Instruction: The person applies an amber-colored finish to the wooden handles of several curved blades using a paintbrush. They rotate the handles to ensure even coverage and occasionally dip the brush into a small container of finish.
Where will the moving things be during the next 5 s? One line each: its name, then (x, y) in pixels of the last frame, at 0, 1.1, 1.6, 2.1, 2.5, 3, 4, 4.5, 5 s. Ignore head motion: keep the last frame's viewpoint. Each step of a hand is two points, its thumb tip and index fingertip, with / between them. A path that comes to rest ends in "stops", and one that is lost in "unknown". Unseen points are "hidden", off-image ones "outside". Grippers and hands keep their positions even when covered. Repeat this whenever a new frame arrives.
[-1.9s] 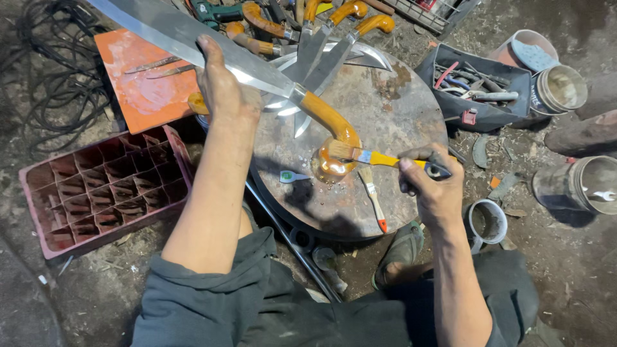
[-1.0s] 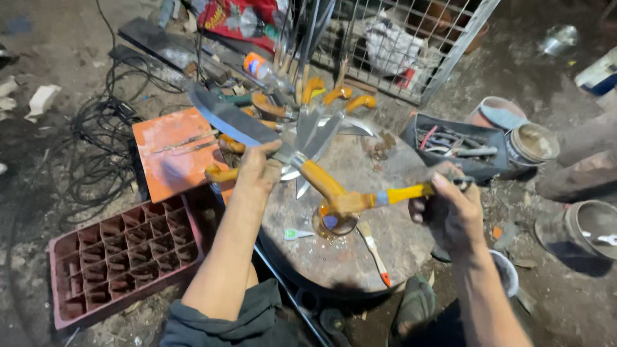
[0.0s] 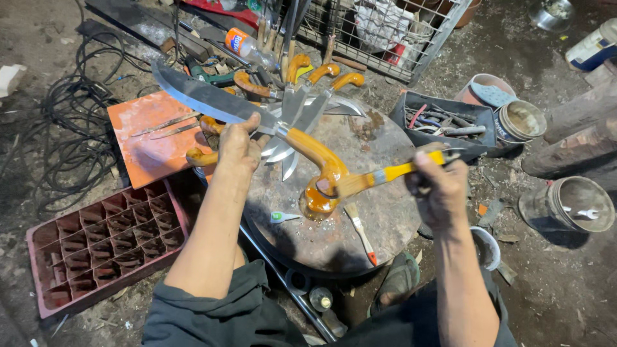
curved machete with amber wooden handle: (251, 116) (214, 117) (212, 123) (233, 129) (221, 126) (201, 114) (197, 105) (232, 97) (244, 97)
yellow-handled paintbrush: (397, 172) (378, 167) (346, 180) (393, 167) (365, 182) (337, 184) (364, 174) (341, 184) (352, 181)
left hand: (257, 116)/(249, 107) (233, 118)/(217, 109) (227, 122)/(204, 117) (235, 124)/(223, 117) (229, 121)/(209, 122) (220, 111)/(186, 119) (221, 110)/(192, 102) (256, 109)/(242, 100) (267, 113)/(259, 104)
right hand: (420, 156)/(420, 161) (393, 165)/(395, 161) (356, 186)/(363, 189) (405, 168)/(412, 177) (372, 186)/(383, 196) (342, 192)/(351, 194) (378, 175)/(384, 180) (344, 184)/(350, 186) (353, 176)/(359, 181)

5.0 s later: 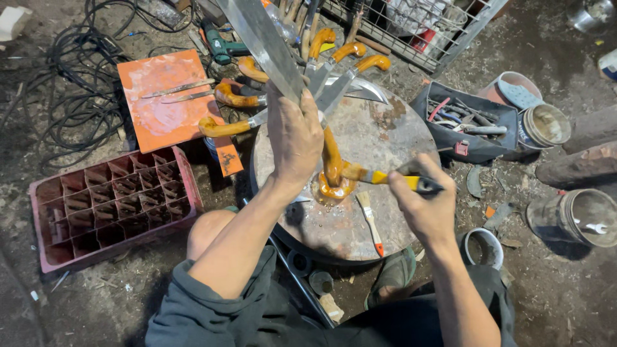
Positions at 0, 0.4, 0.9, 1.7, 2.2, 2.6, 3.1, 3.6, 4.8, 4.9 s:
curved machete with amber wooden handle: (284, 72) (274, 72) (268, 90) (275, 91) (264, 83) (266, 88) (266, 89) (271, 90) (257, 114) (257, 115)
yellow-handled paintbrush: (388, 178) (427, 164) (429, 164) (404, 176) (421, 178) (411, 183) (396, 172) (400, 170) (405, 195) (417, 193)
left hand: (307, 94)/(300, 82) (292, 89)/(269, 63) (287, 87)/(288, 88) (301, 95)/(305, 90) (261, 71)/(285, 68) (260, 70)/(284, 69) (265, 71)/(287, 71) (271, 73)/(291, 76) (247, 82)/(255, 85) (248, 82)/(256, 84)
right hand: (390, 174)/(395, 180) (441, 162)/(444, 165) (456, 165)/(459, 170) (425, 176)/(433, 182) (443, 176)/(448, 180) (421, 177)/(426, 181) (415, 175)/(422, 176) (415, 170)/(419, 173) (419, 208)/(421, 200) (437, 200)/(438, 195)

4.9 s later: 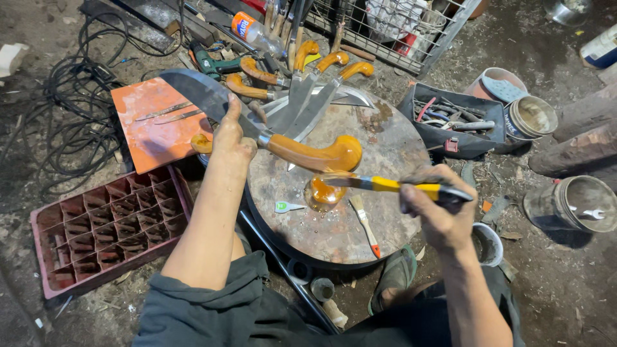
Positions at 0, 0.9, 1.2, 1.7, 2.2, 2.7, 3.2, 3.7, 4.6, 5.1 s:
curved machete with amber wooden handle: (243, 125) (253, 126) (253, 121) (234, 109) (222, 108) (225, 109) (225, 112) (229, 113) (255, 122) (251, 117)
yellow-handled paintbrush: (389, 185) (392, 198) (373, 227) (433, 169) (398, 191) (399, 171) (382, 192) (411, 177) (328, 198) (394, 170)
left hand: (232, 95)/(241, 97) (240, 105)/(250, 105) (229, 96)/(246, 101) (180, 79)/(235, 88) (182, 78)/(227, 82) (189, 78)/(234, 73) (150, 95)/(219, 87) (158, 84)/(215, 77) (203, 82)/(248, 81) (185, 72)/(233, 77)
right hand: (407, 190)/(409, 185) (390, 208)/(405, 207) (379, 237)/(387, 230) (464, 164)/(454, 169) (413, 180)/(421, 191) (413, 162)/(418, 167) (409, 182)/(411, 183) (439, 169)/(445, 176) (341, 225)/(335, 208) (407, 175)/(410, 175)

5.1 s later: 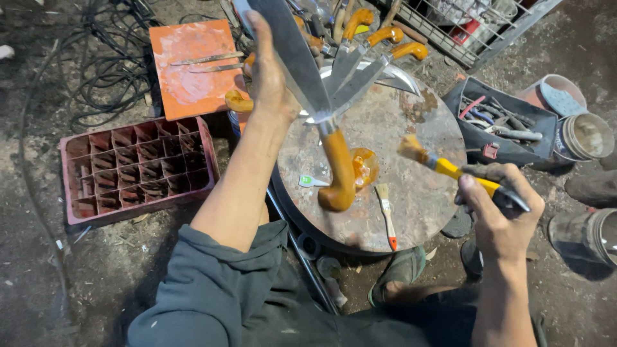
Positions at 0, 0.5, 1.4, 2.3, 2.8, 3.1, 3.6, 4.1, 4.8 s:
curved machete with amber wooden handle: (307, 82) (303, 76) (313, 78) (479, 106) (584, 92) (513, 75) (436, 90) (424, 89) (429, 81)
yellow-handled paintbrush: (453, 171) (441, 168) (504, 151) (539, 147) (514, 161) (522, 147) (583, 141) (577, 128) (548, 124)
left hand: (248, 16)/(296, 32) (274, 31)/(296, 53) (297, 50)/(299, 39) (434, 136)/(443, 131) (501, 82)/(476, 51) (446, 106)/(445, 92) (400, 102)/(396, 97) (394, 108)/(389, 104) (394, 103)/(393, 89)
right hand: (468, 179)/(469, 179) (449, 174)/(451, 169) (498, 159)/(498, 150) (515, 152)/(526, 147) (504, 150)/(501, 151) (507, 144)/(520, 144) (566, 142)/(560, 140) (565, 136)/(553, 136) (541, 131)/(530, 131)

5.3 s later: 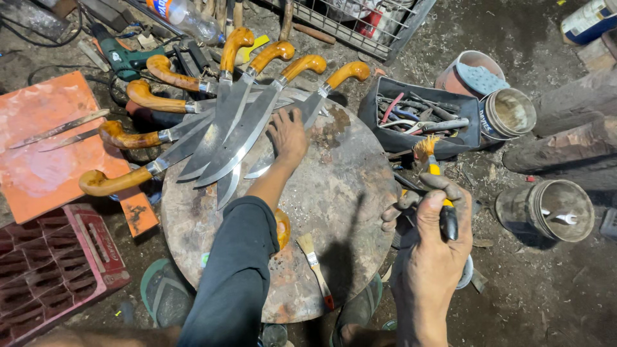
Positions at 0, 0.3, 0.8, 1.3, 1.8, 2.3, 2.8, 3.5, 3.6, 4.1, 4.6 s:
curved machete with amber wooden handle: (307, 114) (304, 110) (249, 154) stops
yellow-handled paintbrush: (436, 178) (424, 189) (353, 209) (245, 220) (262, 227) (279, 222) stops
left hand: (313, 132)/(296, 110) (317, 129)/(295, 107) (289, 262)/(276, 248) (144, 230)/(144, 221) (158, 223)/(165, 217) (202, 221)/(203, 212) (160, 193)/(160, 185) (167, 202)/(165, 186) (168, 202)/(167, 191) (179, 205)/(175, 192) (181, 206)/(180, 196)
right hand: (438, 192)/(426, 179) (435, 198)/(423, 174) (363, 205)/(353, 204) (246, 223)/(249, 215) (259, 227)/(263, 224) (276, 223)/(280, 220) (278, 215)/(285, 210) (279, 215)/(286, 214) (278, 220)/(282, 223) (277, 220)/(279, 220) (278, 216)/(283, 213)

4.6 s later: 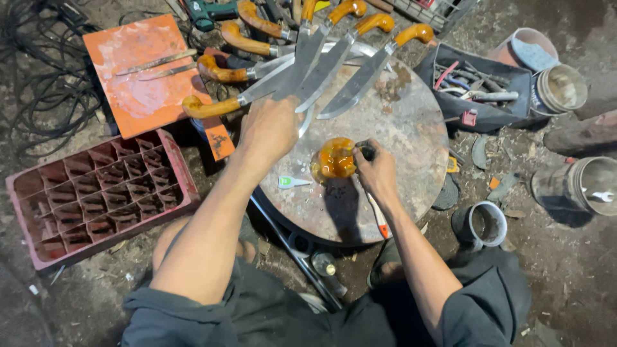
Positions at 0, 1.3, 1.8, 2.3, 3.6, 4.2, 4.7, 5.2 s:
yellow-handled paintbrush: (359, 153) (360, 154) (359, 156) (363, 158) (363, 155) (365, 154) (362, 167) (363, 170)
left hand: (297, 117)/(293, 110) (311, 123)/(312, 112) (313, 122)/(311, 117) (312, 125)/(310, 118) (320, 128)/(315, 124) (320, 126)/(319, 119) (320, 129)/(319, 122) (330, 133)/(329, 127)
right hand: (357, 149)/(358, 149) (358, 155)/(359, 154) (359, 159)/(361, 154) (362, 157)/(363, 158) (359, 155)/(360, 160) (363, 152)/(365, 152) (366, 184)/(357, 156) (367, 190)/(361, 166)

